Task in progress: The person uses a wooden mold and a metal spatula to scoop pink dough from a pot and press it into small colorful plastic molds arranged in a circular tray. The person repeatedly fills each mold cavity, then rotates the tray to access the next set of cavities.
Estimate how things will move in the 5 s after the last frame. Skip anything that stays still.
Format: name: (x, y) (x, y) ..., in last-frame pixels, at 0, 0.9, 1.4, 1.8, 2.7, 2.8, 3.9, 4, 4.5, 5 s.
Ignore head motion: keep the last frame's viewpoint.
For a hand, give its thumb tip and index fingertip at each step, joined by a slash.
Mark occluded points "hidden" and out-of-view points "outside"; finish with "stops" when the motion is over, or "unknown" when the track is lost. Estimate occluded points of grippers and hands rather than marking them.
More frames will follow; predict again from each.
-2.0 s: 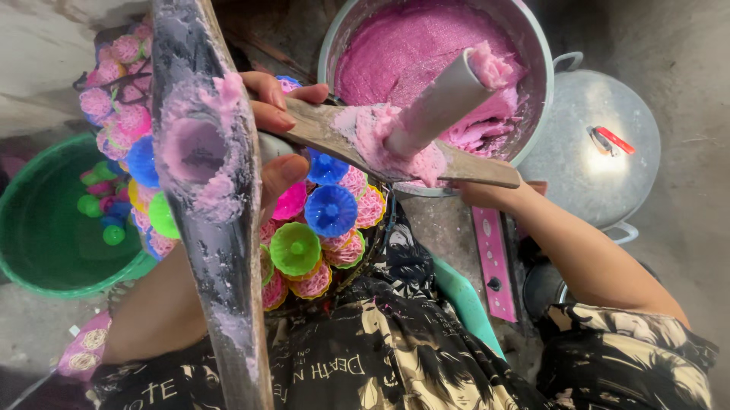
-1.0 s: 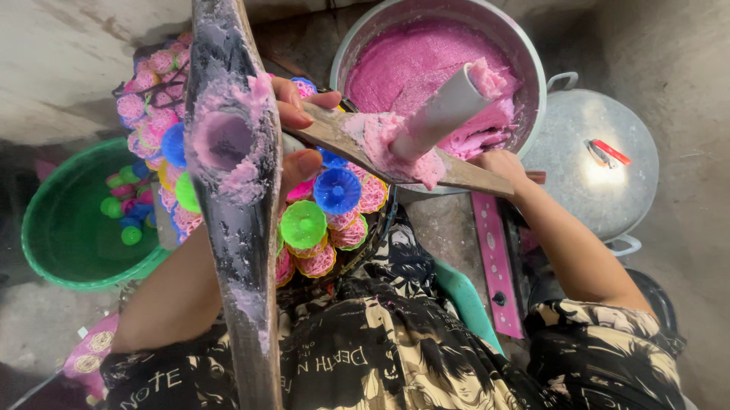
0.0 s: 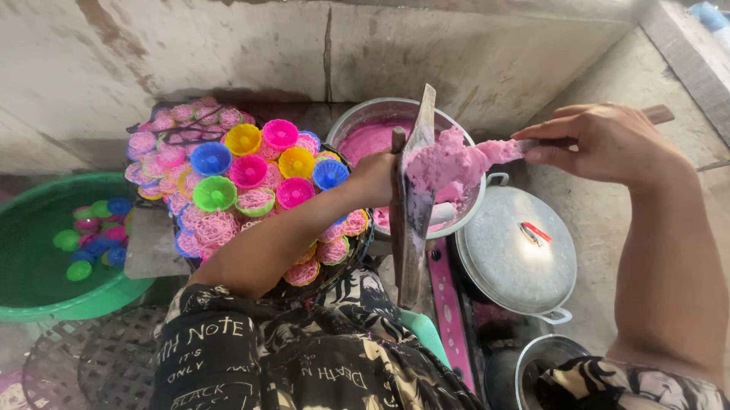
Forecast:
wooden press half with metal barrel: (415, 177) (415, 154) (415, 165) (426, 168) (404, 154) (417, 163) (417, 170) (415, 169) (423, 168) (414, 159)
wooden press plunger with white peg: (397, 211) (399, 195) (395, 205) (397, 207) (393, 202) (394, 205) (392, 215) (389, 218) (409, 214) (399, 210)
metal spatula with wooden handle: (530, 146) (553, 149) (552, 166) (511, 159) (527, 154) (524, 154) (504, 161) (498, 162) (453, 168) (474, 181)
left hand: (407, 188)/(404, 172) (408, 166)/(401, 147) (409, 179)/(397, 163) (415, 181)/(406, 166) (400, 163)/(393, 154) (408, 173)/(398, 161) (410, 182)/(399, 168) (407, 184)/(398, 168) (415, 172)/(408, 165) (406, 169)/(400, 156)
right hand: (535, 161)/(526, 142) (545, 149)/(572, 135) (553, 176)/(570, 163) (467, 172)/(482, 163) (524, 162)/(532, 149) (517, 159)/(531, 151) (461, 170)/(469, 166) (459, 169)/(464, 164) (461, 187)/(460, 186) (470, 186)/(482, 182)

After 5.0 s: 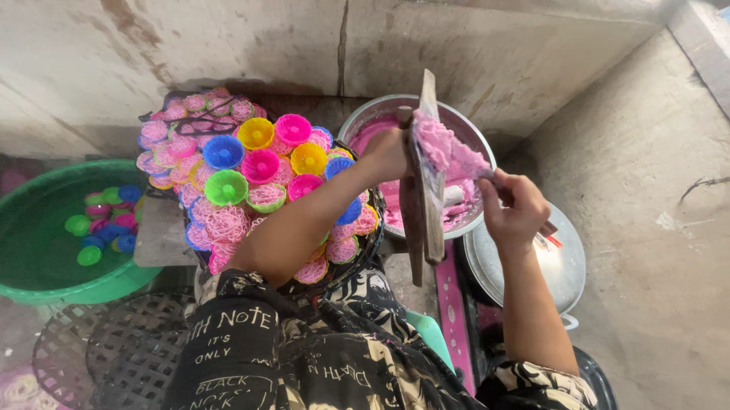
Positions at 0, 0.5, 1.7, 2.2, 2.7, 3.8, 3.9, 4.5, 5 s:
wooden press half with metal barrel: (429, 154) (417, 146) (271, 214) (278, 202) (316, 189) (310, 198) (309, 200) (304, 210) (309, 203)
wooden press plunger with white peg: (411, 205) (403, 199) (368, 164) (349, 158) (340, 160) (342, 160) (340, 163) (331, 182) (351, 174)
left hand: (420, 163)/(414, 150) (409, 157)/(408, 144) (284, 224)/(283, 188) (289, 218)/(288, 188) (303, 204)/(299, 186) (180, 79)/(217, 51) (176, 86)/(210, 62) (152, 103)/(184, 87) (163, 82)/(221, 55)
right hand: (486, 184)/(499, 180) (476, 186)/(487, 182) (385, 196)/(354, 167) (362, 175)/(341, 158) (343, 226)/(343, 151) (415, 212)/(373, 213) (413, 216)/(379, 212) (424, 237)/(401, 229) (437, 215)/(384, 223)

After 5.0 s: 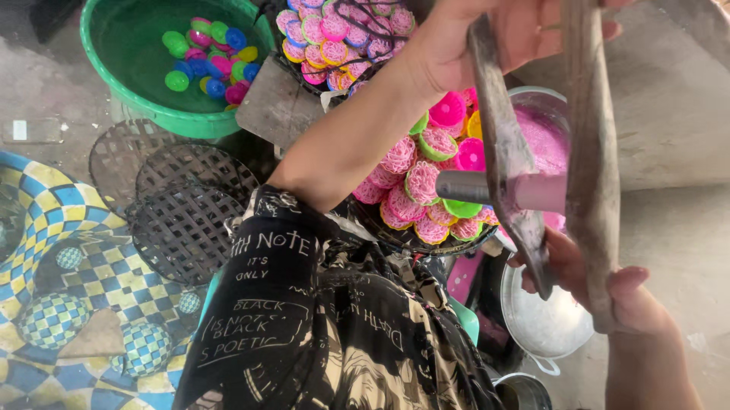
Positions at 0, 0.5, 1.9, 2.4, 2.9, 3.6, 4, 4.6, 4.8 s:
wooden press half with metal barrel: (513, 186) (504, 196) (492, 176) (511, 141) (503, 130) (521, 130) (516, 122) (547, 133) (524, 137)
wooden press plunger with white peg: (593, 188) (554, 192) (530, 176) (540, 141) (523, 125) (545, 129) (539, 120) (574, 133) (552, 129)
left hand: outside (468, 13)/(509, 17) outside/(496, 23) outside outside (515, 89)/(484, 121) (498, 83)/(470, 118) (465, 139)/(474, 92) (522, 130)/(518, 107)
right hand: (644, 274)/(530, 231) (598, 249)/(547, 248) (573, 252)/(533, 260) (578, 195)/(549, 220) (557, 181)/(538, 196) (568, 194)/(546, 207) (554, 185)/(529, 196) (576, 192)/(544, 200) (560, 191)/(517, 204)

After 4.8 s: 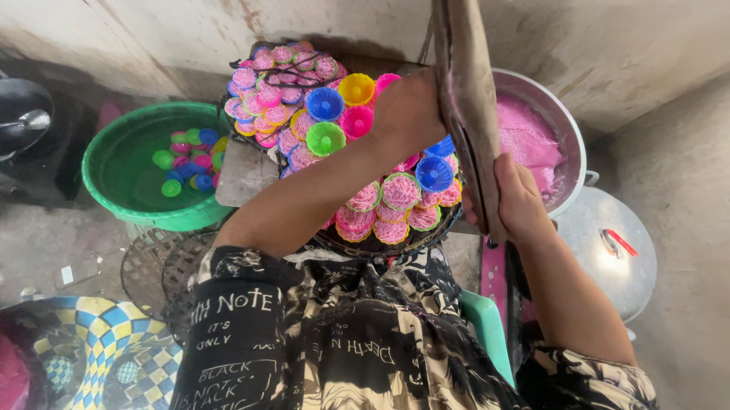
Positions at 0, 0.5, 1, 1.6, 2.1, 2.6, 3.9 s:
wooden press half with metal barrel: (454, 120) (492, 232) (438, 154) (426, 67) (435, 70) (436, 76) (429, 96)
wooden press plunger with white peg: (474, 102) (561, 206) (675, 178) (540, 116) (532, 121) (538, 129) (534, 138)
metal spatula with wooden handle: (522, 213) (522, 213) (522, 213) (531, 223) (478, 185) (504, 193) (500, 221)
left hand: (450, 114)/(437, 96) (462, 232)/(472, 224) (448, 176)/(460, 148) (465, 98)/(469, 74) (467, 110)/(475, 72) (468, 115)/(478, 89) (473, 129)/(472, 104)
right hand: (507, 153)/(478, 181) (514, 219)/(562, 156) outside (537, 222)/(536, 225) (447, 178)/(454, 183) (495, 192)/(504, 196) (489, 225)/(490, 222)

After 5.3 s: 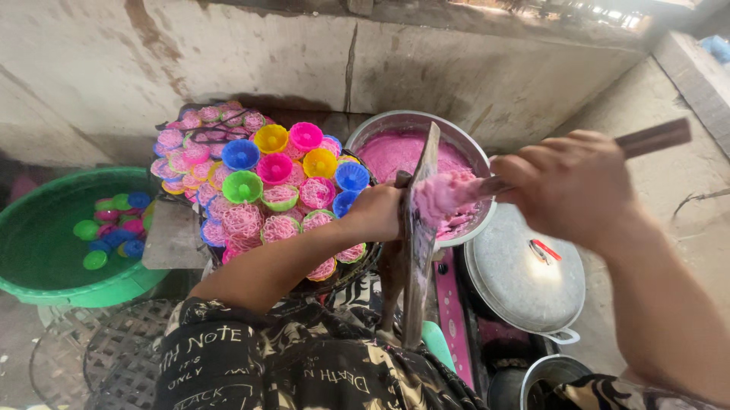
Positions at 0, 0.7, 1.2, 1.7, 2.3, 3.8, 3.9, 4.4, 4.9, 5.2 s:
wooden press half with metal barrel: (420, 216) (425, 216) (400, 202) (411, 211) (394, 204) (360, 167) (338, 154) (300, 164) (321, 215) (329, 216)
wooden press plunger with white peg: (392, 260) (400, 256) (383, 242) (390, 256) (378, 244) (380, 244) (370, 234) (401, 250) (428, 193) (380, 211)
metal spatula with wooden handle: (530, 173) (542, 215) (546, 195) (527, 203) (506, 220) (457, 230) (485, 210) hidden hidden hidden
left hand: (403, 215)/(407, 202) (413, 216)/(410, 203) (392, 199)/(389, 192) (396, 211)/(393, 200) (382, 205)/(382, 193) (364, 181)/(362, 177) (344, 169)/(348, 160) (314, 150)/(348, 119) (336, 236)/(338, 181) (326, 234)/(322, 201)
right hand: (504, 189)/(508, 175) (523, 223)/(537, 210) (537, 201)/(563, 192) (515, 213)/(524, 200) (490, 222)/(491, 215) (462, 244)/(466, 228) (484, 225)/(490, 217) (462, 241)/(372, 260) (409, 246)/(462, 153) (364, 273)/(375, 205)

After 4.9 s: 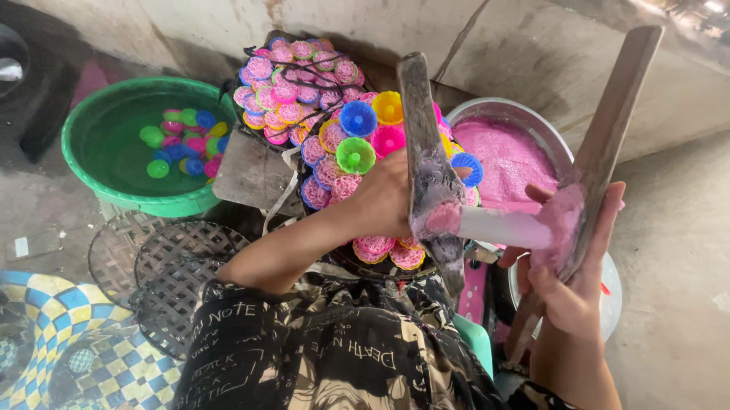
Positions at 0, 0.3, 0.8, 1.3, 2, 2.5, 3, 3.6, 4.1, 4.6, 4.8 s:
wooden press half with metal barrel: (436, 205) (434, 204) (355, 202) (251, 212) (353, 219) (457, 225) (511, 180) (483, 180) (475, 179) (535, 171) (526, 169)
wooden press plunger with white peg: (574, 222) (528, 231) (414, 222) (198, 227) (257, 215) (569, 214) (594, 156) (542, 163) (523, 168) (612, 160) (581, 158)
small blue plastic mold: (459, 207) (459, 207) (459, 207) (477, 207) (464, 206) stops
left hand: (442, 229)/(469, 177) (424, 220)/(431, 187) (385, 235)/(385, 185) (219, 189)/(267, 174) (241, 207)/(273, 191) (459, 129)/(529, 39) (503, 23)/outside (432, 18)/(466, 28) (425, 15)/(449, 33) outside outside/(525, 8)
right hand: (539, 271)/(625, 190) (469, 277)/(552, 236) (490, 258)/(519, 173) (476, 228)/(475, 217) (472, 231)/(479, 217) (562, 298)/(462, 268) (651, 238)/(541, 218) (591, 234)/(529, 212) (570, 246)/(526, 234) (668, 233)/(552, 220) (624, 213)/(553, 216)

